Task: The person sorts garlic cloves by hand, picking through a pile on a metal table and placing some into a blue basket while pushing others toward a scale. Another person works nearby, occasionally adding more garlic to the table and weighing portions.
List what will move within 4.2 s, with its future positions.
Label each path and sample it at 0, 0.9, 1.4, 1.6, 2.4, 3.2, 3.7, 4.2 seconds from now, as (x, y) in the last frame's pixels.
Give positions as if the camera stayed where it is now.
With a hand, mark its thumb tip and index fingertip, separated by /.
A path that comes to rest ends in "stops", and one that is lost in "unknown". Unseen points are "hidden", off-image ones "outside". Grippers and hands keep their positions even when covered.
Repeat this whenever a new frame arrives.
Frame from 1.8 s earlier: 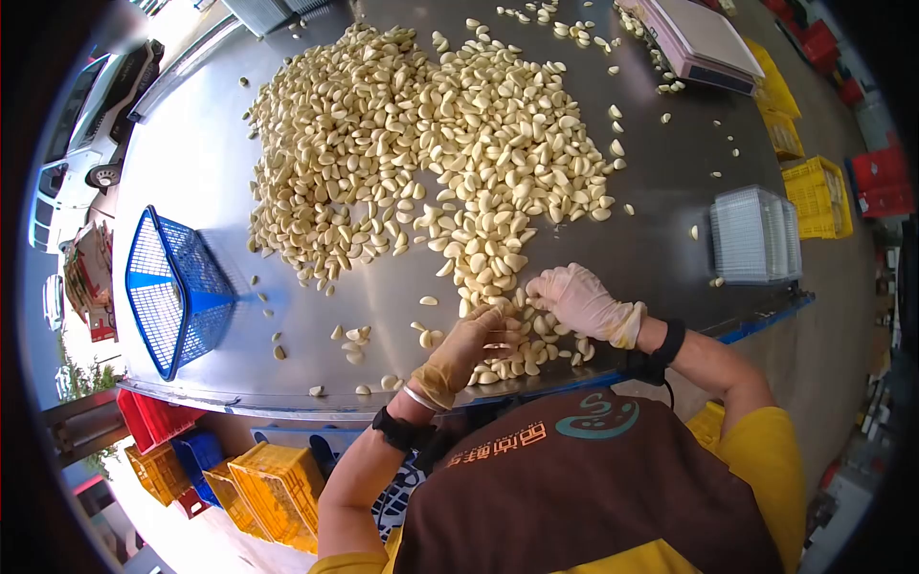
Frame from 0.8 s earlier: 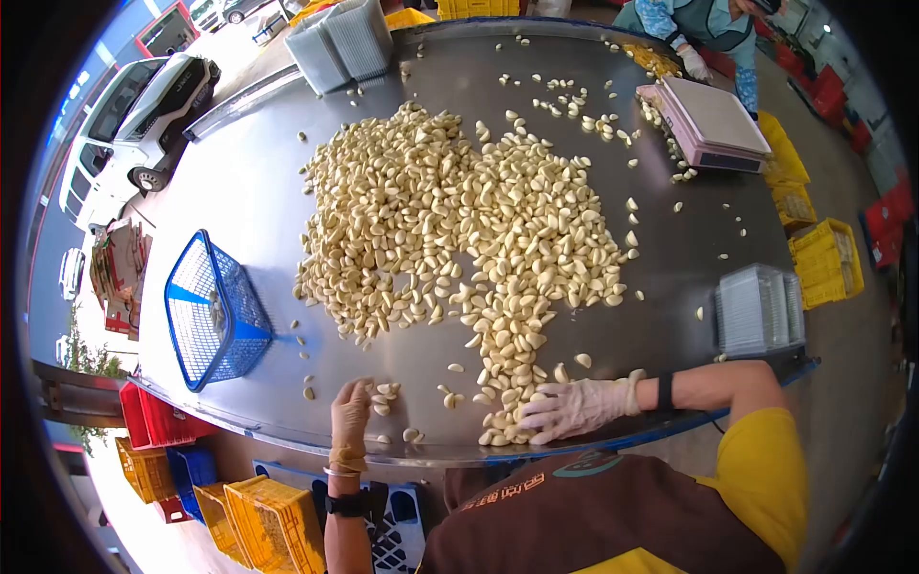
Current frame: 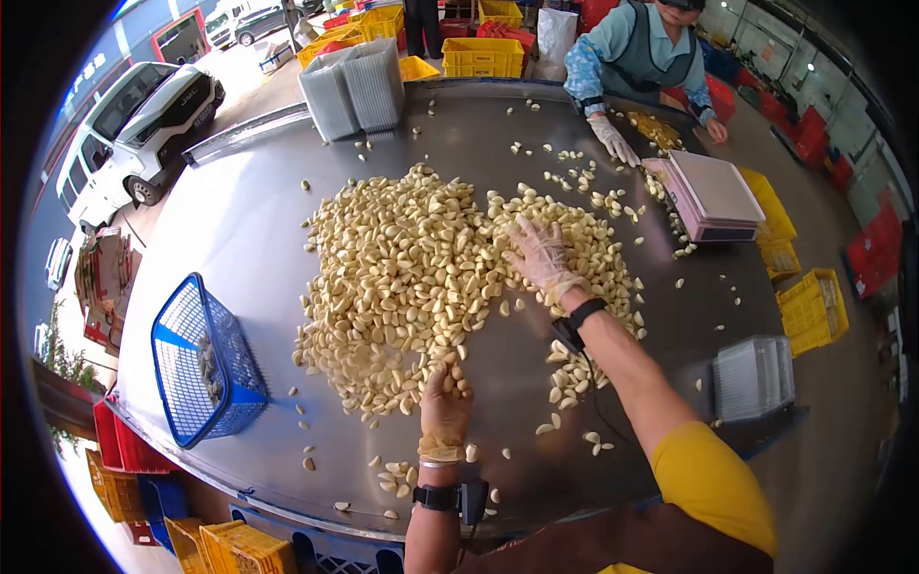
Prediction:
smaller pile of peeled garlic cloves: (572, 273) (593, 283) (593, 283) (589, 302) (583, 282) stops
handful of garlic cloves: (454, 382) (463, 391) (506, 391) (512, 405) (482, 396) (488, 396) (495, 399) (486, 394)
left hand: (442, 368)/(452, 357) (451, 374)/(462, 367) (487, 372)/(508, 367) (494, 384)/(516, 380) (469, 375)/(479, 367) (475, 375)/(488, 369) (484, 376)/(500, 368) (470, 377)/(482, 366)
right hand: (506, 254)/(509, 224) (608, 202)/(611, 197) (527, 350)/(520, 330) (570, 295)/(575, 263) (519, 305)/(519, 299) (510, 309)/(512, 304) (501, 308)/(503, 305) (492, 334)/(493, 326)

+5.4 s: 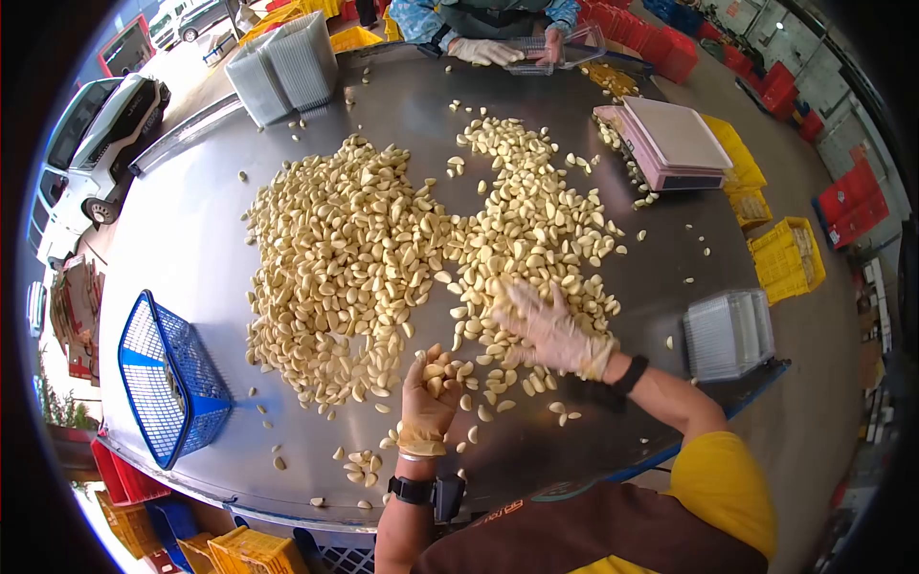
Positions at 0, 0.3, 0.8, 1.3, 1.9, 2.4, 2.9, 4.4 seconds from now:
large pile of peeled garlic cloves: (337, 270) (337, 270) (337, 270) (337, 270) (337, 270) (337, 270) (335, 260) (358, 248)
smaller pile of peeled garlic cloves: (534, 251) (536, 256) (544, 255) (577, 230) (569, 261) stops
handful of garlic cloves: (441, 376) (444, 374) (438, 375) (437, 369) (366, 394) (296, 438) (135, 382) hidden
left hand: (419, 355)/(435, 348) (422, 356)/(438, 348) (417, 355)/(435, 349) (414, 351)/(431, 350) (338, 369)/(356, 370) (276, 416)/(296, 415) (123, 380)/(129, 361) (326, 369)/(345, 366)
right hand: (508, 358)/(493, 312) (511, 398)/(485, 364) (505, 388)/(482, 359) (553, 282)/(547, 252) (398, 340)/(384, 329) (283, 431)/(275, 420) (312, 401)/(293, 363) (402, 336)/(407, 321)

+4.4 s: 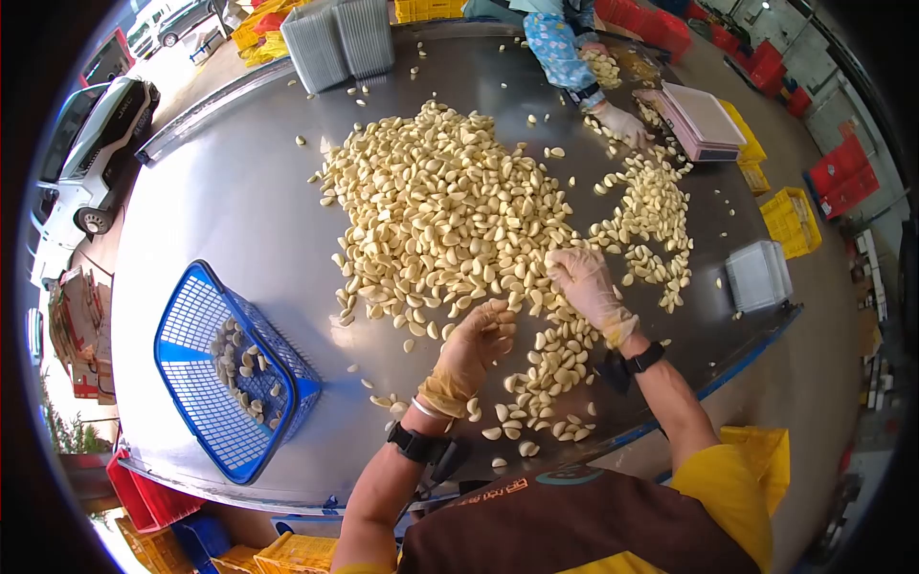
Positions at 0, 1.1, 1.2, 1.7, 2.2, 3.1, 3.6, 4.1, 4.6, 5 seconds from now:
large pile of peeled garlic cloves: (442, 212) (442, 212) (442, 212) (442, 212) (442, 212) (442, 212) (426, 210) (420, 206) stops
smaller pile of peeled garlic cloves: (649, 212) (649, 212) (649, 212) (649, 212) (649, 212) (640, 219) (627, 248) (614, 258) stops
handful of garlic cloves: hidden (504, 411) (498, 395) (475, 359) (470, 360) (445, 349) (419, 347) (412, 345) (394, 346) (408, 347)
left hand: (484, 312)/(502, 308) (513, 390)/(529, 395) (492, 373)/(513, 370) (460, 334)/(474, 326) (463, 337)/(476, 333) (427, 330)/(445, 321) (402, 327)/(414, 315) (395, 326)/(403, 316) (372, 329)/(380, 317) (389, 329)/(396, 318)
right hand: (548, 274)/(550, 261) (602, 319)/(595, 310) (598, 316)/(594, 299) (602, 342)/(600, 333) (579, 323)/(577, 316) (560, 342)/(548, 303) (428, 255)/(425, 210) (516, 340)/(508, 297) (473, 399)/(462, 384) (451, 376)/(416, 349)

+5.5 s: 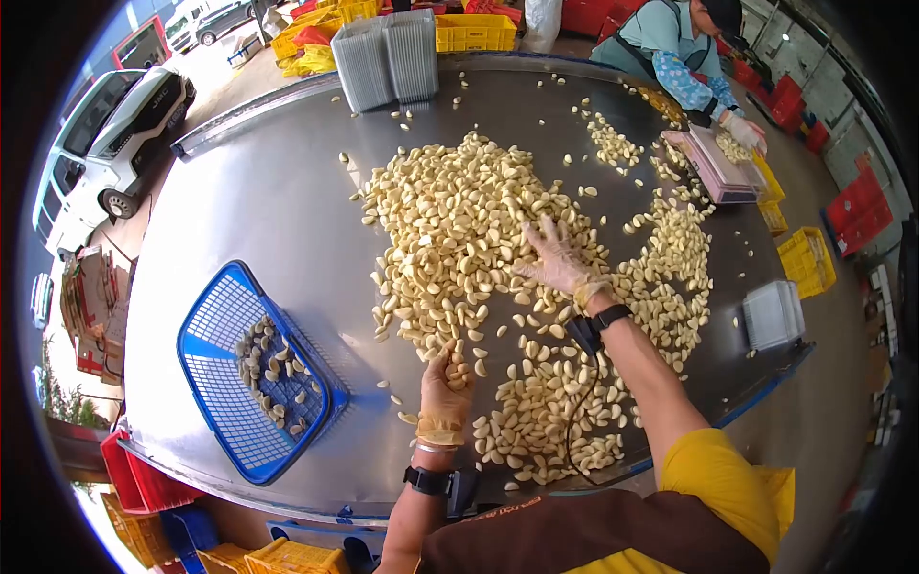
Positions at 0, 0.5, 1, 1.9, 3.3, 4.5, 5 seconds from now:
handful of garlic cloves: (458, 370) (473, 374) (476, 368) (496, 378) (481, 378) (292, 359) hidden
left hand: (443, 348)/(453, 340) (460, 352)/(472, 344) (473, 347)/(487, 348) (486, 352)/(497, 356) (474, 353)/(483, 350) (305, 355)/(295, 337) (399, 353)/(416, 346)
right hand: (513, 272)/(524, 222) (545, 301)/(536, 276) (507, 312)/(505, 303) (552, 347)/(548, 340) (619, 304)/(619, 272) (636, 237)/(640, 238) (449, 327)/(435, 318)

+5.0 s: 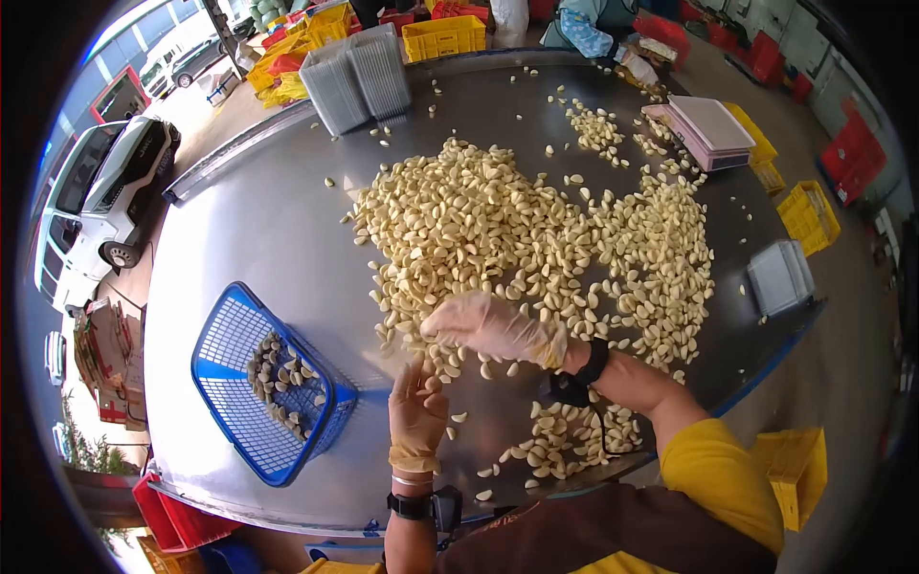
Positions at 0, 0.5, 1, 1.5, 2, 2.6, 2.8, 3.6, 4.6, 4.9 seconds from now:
smaller pile of peeled garlic cloves: (658, 261) (658, 261) (658, 261) (637, 260) (644, 269) stops
handful of garlic cloves: (432, 385) (482, 388) (431, 378) (409, 378) (389, 388) (439, 379) (480, 379) (456, 374) (444, 379) (429, 375)
left hand: (401, 367)/(417, 358) (464, 372)/(483, 363) (413, 362)/(428, 354) (387, 366)/(399, 357) (364, 375)/(369, 364) (425, 361)/(439, 357) (490, 368)/(492, 376) (453, 360)/(467, 376) (434, 363)/(441, 357) (411, 361)/(420, 347)
right hand: (444, 336)/(428, 330) (521, 289)/(520, 282) (398, 302)/(383, 273) (520, 357)/(506, 309) (461, 392)/(433, 365) (523, 303)/(521, 292) (509, 342)/(506, 336) (495, 361)/(484, 364) (418, 309)/(415, 302) (413, 300)/(411, 290)

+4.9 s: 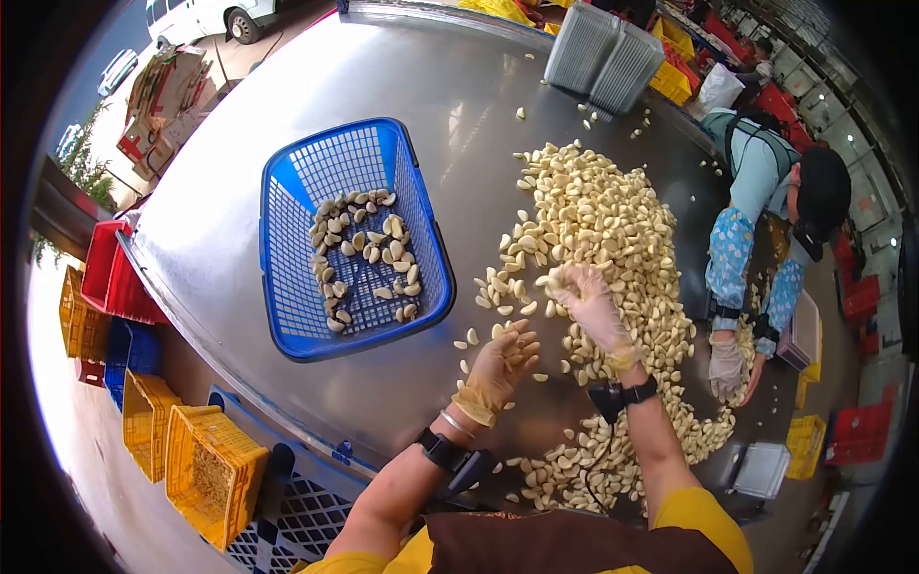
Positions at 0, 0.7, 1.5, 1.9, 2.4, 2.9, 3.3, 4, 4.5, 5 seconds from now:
large pile of peeled garlic cloves: (603, 232) (603, 232) (617, 228) (618, 229) (618, 215) stops
smaller pile of peeled garlic cloves: (675, 423) (675, 423) (675, 423) (675, 423) (675, 423) (675, 423) (675, 423) (618, 392) (611, 397) (611, 397)
handful of garlic cloves: (517, 352) (514, 347) (509, 346) (513, 349) (518, 351) (519, 352) (517, 347) (498, 335) (507, 343) (520, 355)
left hand: (514, 329)/(525, 322) (509, 326)/(525, 322) (502, 321)/(517, 315) (505, 329)/(518, 321) (513, 333)/(526, 328) (513, 327)/(529, 321) (512, 328)/(531, 322) (488, 314)/(503, 308) (500, 324)/(514, 315) (515, 332)/(527, 334)
right hand: (560, 281)/(563, 271) (568, 394)/(585, 347) (520, 224)/(534, 193) (601, 291)/(610, 260) (607, 335)/(611, 305) (576, 255)/(580, 250) (527, 245)/(530, 242) (548, 345)/(552, 306) (641, 361)/(648, 337) (611, 251)/(615, 251)

